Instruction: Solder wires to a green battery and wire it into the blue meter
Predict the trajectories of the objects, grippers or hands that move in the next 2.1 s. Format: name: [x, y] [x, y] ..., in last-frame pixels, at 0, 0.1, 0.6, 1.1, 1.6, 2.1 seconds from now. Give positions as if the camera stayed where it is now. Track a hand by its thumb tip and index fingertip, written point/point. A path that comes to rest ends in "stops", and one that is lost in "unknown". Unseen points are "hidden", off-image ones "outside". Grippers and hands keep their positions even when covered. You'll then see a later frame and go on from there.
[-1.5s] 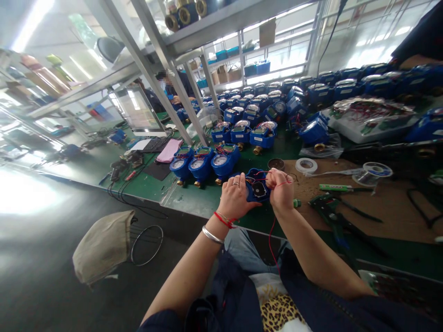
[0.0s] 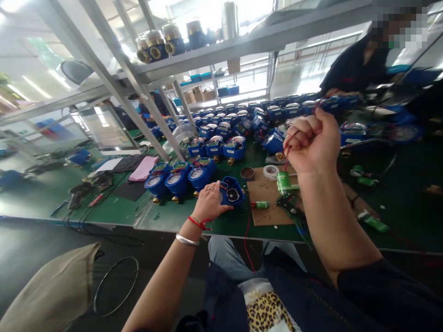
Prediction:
green battery with red and black wires: [284, 182] [307, 195] [300, 200] [285, 194] [257, 159] [256, 163]
left hand: [231, 207]/[220, 181] [230, 204]/[219, 180] [235, 214]/[226, 187] [236, 218]/[227, 193] [233, 214]/[225, 184] [232, 208]/[220, 181]
right hand: [314, 109]/[321, 133] [324, 114]/[332, 140] [336, 135]/[343, 157] [305, 134]/[315, 158] [268, 107]/[265, 126] [248, 137]/[252, 144]

